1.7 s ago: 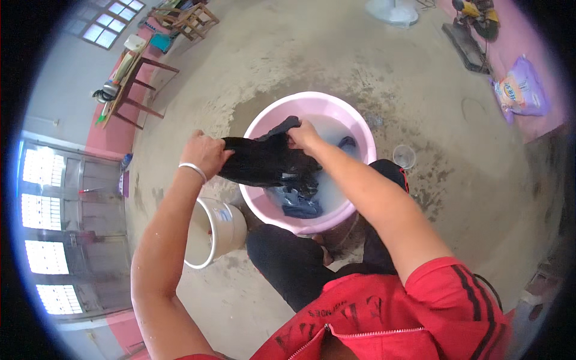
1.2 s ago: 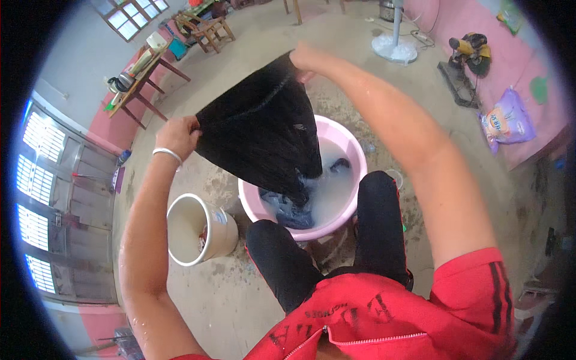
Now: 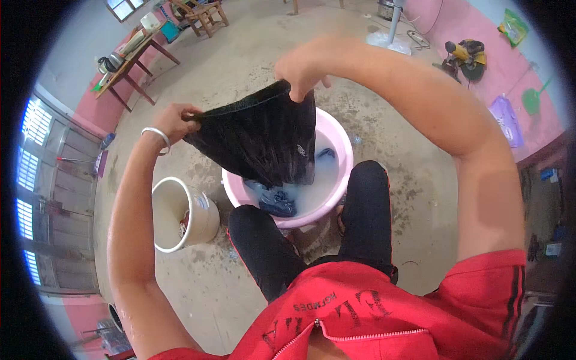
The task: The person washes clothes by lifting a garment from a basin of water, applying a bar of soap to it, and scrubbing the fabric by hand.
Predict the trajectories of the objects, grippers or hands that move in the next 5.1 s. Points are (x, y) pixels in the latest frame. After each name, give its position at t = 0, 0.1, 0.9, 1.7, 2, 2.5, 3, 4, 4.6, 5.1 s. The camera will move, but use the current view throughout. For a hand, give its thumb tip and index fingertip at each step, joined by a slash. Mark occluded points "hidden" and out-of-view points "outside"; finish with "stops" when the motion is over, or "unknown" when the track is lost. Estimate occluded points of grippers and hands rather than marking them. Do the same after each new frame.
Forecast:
black garment: (261, 137) (264, 135) (240, 106) (277, 165) (268, 165) (269, 162) (270, 173) (274, 169) (278, 157) (265, 170)
green soap bar: hidden hidden hidden (385, 220) (374, 215) (387, 199) (261, 132) (264, 120) (264, 145) (275, 137)
left hand: (194, 121)/(191, 115) (197, 129)/(196, 124) (101, 104)/(109, 88) (263, 173)/(262, 171) (253, 173)/(253, 171) (267, 162)/(267, 161) (281, 149)/(280, 147) (283, 147)/(281, 146) (277, 150)/(274, 149) (277, 156)/(273, 153)
right hand: (300, 101)/(299, 85) (302, 87)/(298, 77) (237, 5)/(241, 1) (386, 185)/(387, 187) (372, 222)/(380, 214) (384, 199)/(386, 198) (260, 148)/(259, 126) (260, 120)/(267, 113) (243, 147)/(250, 136) (265, 129)/(275, 126)

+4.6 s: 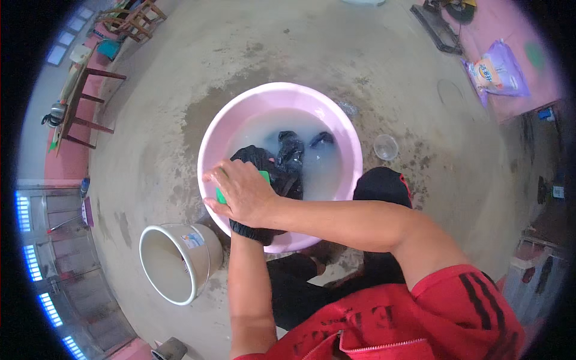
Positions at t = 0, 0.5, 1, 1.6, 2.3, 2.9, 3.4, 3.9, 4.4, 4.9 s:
black garment: (265, 175) (254, 195) (241, 181) (254, 194) (227, 178) (235, 207) (249, 147) (279, 192) (284, 214) (288, 204)
green soap bar: (241, 187) (253, 154) (242, 207) (253, 165) (247, 192) (275, 218) (263, 185) (286, 216) (308, 201) (271, 220)
left hand: (261, 167)/(256, 165) (263, 171)/(257, 168) (215, 184)/(221, 172) (242, 166)/(246, 154) (236, 164)/(235, 150) (262, 194)/(253, 176) (241, 207)/(240, 206) (266, 190)/(274, 189) (279, 186)/(292, 192) (252, 196)/(259, 194)
right hand: (214, 189)/(218, 169) (236, 142)/(248, 130) (218, 195)/(221, 185) (250, 172)/(255, 151) (230, 186)/(239, 173) (279, 191)/(264, 201) (228, 168)/(227, 166) (281, 227)/(290, 207) (298, 188)/(305, 188) (255, 201)/(260, 194)

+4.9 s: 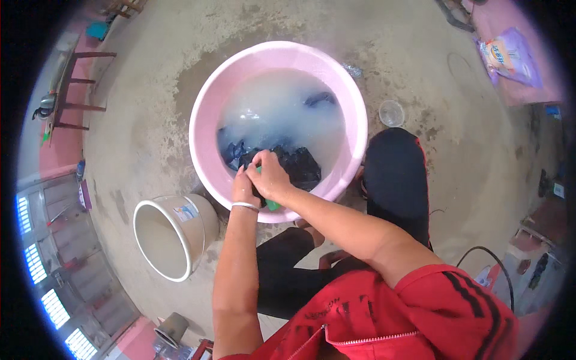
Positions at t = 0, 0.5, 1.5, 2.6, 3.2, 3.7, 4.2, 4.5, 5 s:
black garment: (286, 171) (254, 178) (255, 176) (256, 159) (248, 152) (215, 142) (205, 151) (160, 152) (233, 145)
green soap bar: (267, 189) (268, 169) (281, 167) (272, 175) (264, 179) (229, 144) (227, 181) (259, 163) (272, 154)
left hand: (248, 163)/(255, 160) (228, 153)/(239, 148) (239, 166)/(246, 159) (224, 144)/(232, 136) (213, 139)/(227, 127) (172, 145)/(180, 122) (161, 146)/(168, 134) (57, 183)/(63, 138) (212, 135)/(230, 110)
right hand: (250, 168)/(256, 161) (246, 148)/(240, 157) (282, 142)/(278, 145) (262, 164)/(269, 153) (258, 174)/(270, 158) (219, 142)/(231, 125) (224, 158)/(234, 137) (243, 140)/(261, 123) (249, 156)/(253, 141)

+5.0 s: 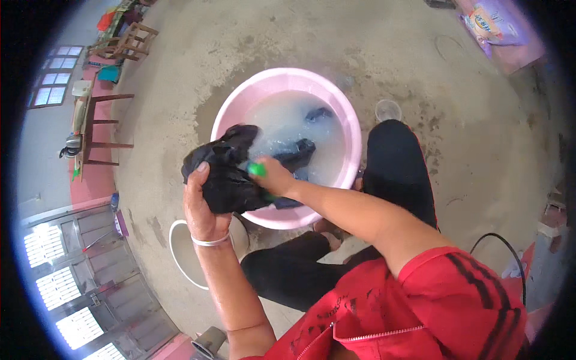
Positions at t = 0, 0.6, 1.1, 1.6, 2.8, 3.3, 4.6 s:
black garment: (232, 173) (280, 175) (278, 184) (277, 191) (285, 178) (254, 186) (262, 165)
green soap bar: (260, 175) (281, 191) (296, 107) (403, 152) (380, 115) (398, 112) (398, 112)
left hand: (204, 169)/(215, 150) (272, 216)/(268, 210) (259, 222)/(260, 207) (255, 222)/(257, 209) (261, 208)/(264, 196) (227, 192)/(231, 182) (240, 158)/(240, 158)
right hand: (252, 179)/(255, 166) (268, 191)/(263, 181) (283, 119)/(277, 101) (396, 159)/(404, 142) (384, 110)/(385, 107) (282, 183)/(268, 172) (234, 142)/(234, 143)

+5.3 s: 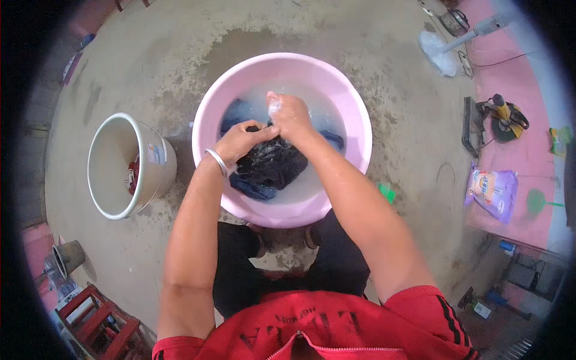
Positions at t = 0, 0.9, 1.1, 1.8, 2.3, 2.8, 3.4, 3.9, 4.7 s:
black garment: (272, 160) (278, 151) (279, 146) (273, 121) (277, 136) (280, 132) (273, 139) (272, 137) (273, 143)
left hand: (272, 126)/(270, 129) (281, 116)/(284, 124) (270, 116)/(277, 120) (238, 94)/(239, 87) (258, 99)/(269, 94) (260, 96)/(268, 92) (250, 94)/(254, 91) (251, 95)/(257, 93) (238, 101)/(248, 100)
right hand: (271, 98)/(275, 105) (275, 87)/(277, 99) (288, 78)/(275, 97) (308, 89)/(296, 82) (296, 97)/(289, 98) (301, 89)/(300, 94) (285, 129)/(274, 113) (292, 119)/(294, 115) (259, 97)/(261, 95)

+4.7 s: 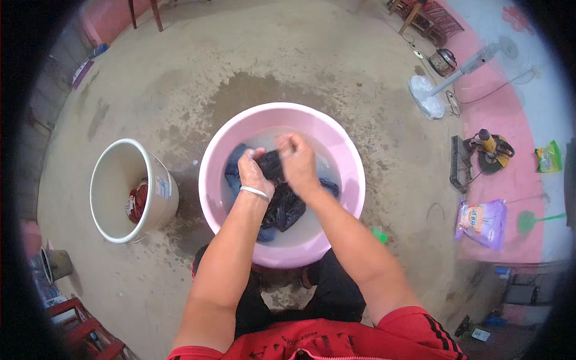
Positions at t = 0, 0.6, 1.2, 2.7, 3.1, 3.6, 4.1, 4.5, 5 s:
black garment: (281, 189) (294, 197) (288, 199) (288, 193) (269, 207) (298, 197) (268, 206) (272, 214) (279, 188)
left hand: (250, 146)/(260, 146) (277, 149)/(286, 150) (267, 152)/(277, 159) (262, 154)/(276, 162) (239, 153)/(248, 160) (281, 153)/(290, 154) (240, 153)/(244, 162) (250, 156)/(260, 162) (242, 141)/(245, 143)
right hand: (272, 145)/(273, 143) (282, 147)/(285, 152) (284, 143)/(285, 152) (296, 141)/(287, 161) (238, 171)/(244, 173) (288, 149)/(291, 152) (250, 158)/(254, 164) (242, 171)/(244, 175) (289, 164)/(289, 160)

